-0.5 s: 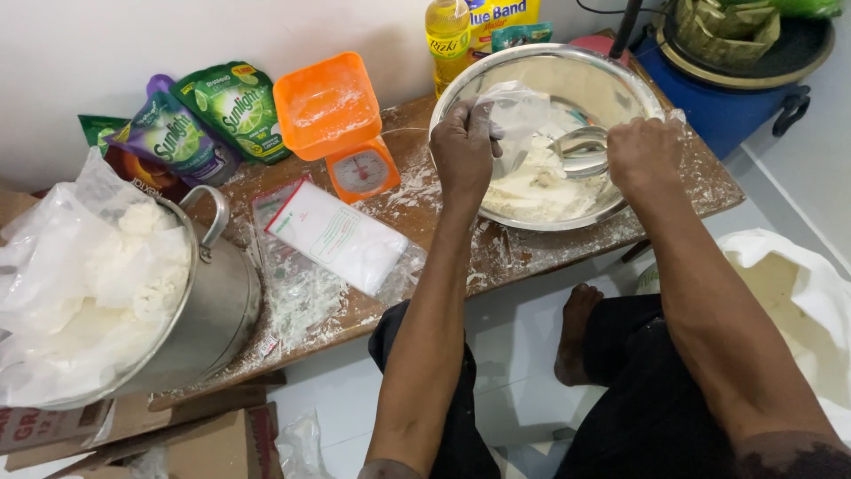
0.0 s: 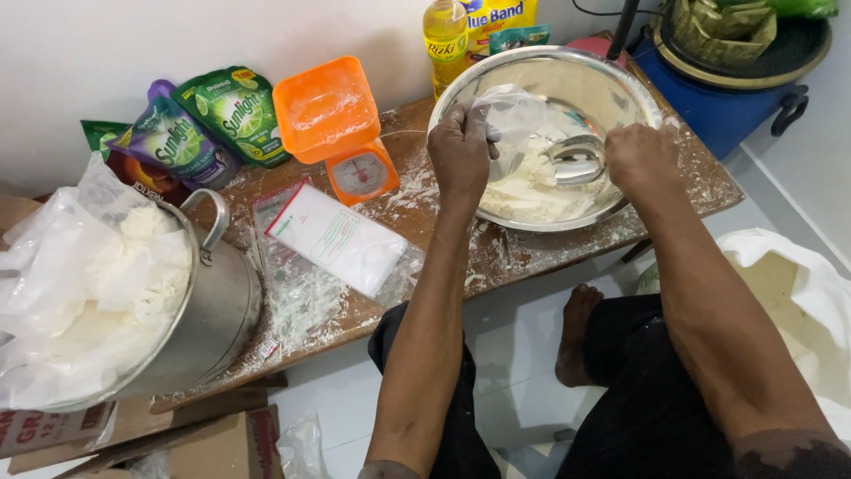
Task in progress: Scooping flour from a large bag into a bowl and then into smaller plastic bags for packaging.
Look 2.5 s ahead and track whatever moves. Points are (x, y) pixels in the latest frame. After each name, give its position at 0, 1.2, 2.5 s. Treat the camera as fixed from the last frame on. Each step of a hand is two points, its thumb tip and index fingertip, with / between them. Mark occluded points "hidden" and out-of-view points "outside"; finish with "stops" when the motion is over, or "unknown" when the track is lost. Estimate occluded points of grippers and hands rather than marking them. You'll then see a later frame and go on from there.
metal flour scoop: (578, 160) (549, 174) (615, 125)
small clear plastic bag: (512, 126) (511, 126) (528, 132)
left hand: (478, 108)/(489, 121) (480, 109)/(490, 119) (500, 119)/(510, 115)
right hand: (620, 150)/(619, 165) (584, 167)/(583, 180) (693, 163)/(673, 144)

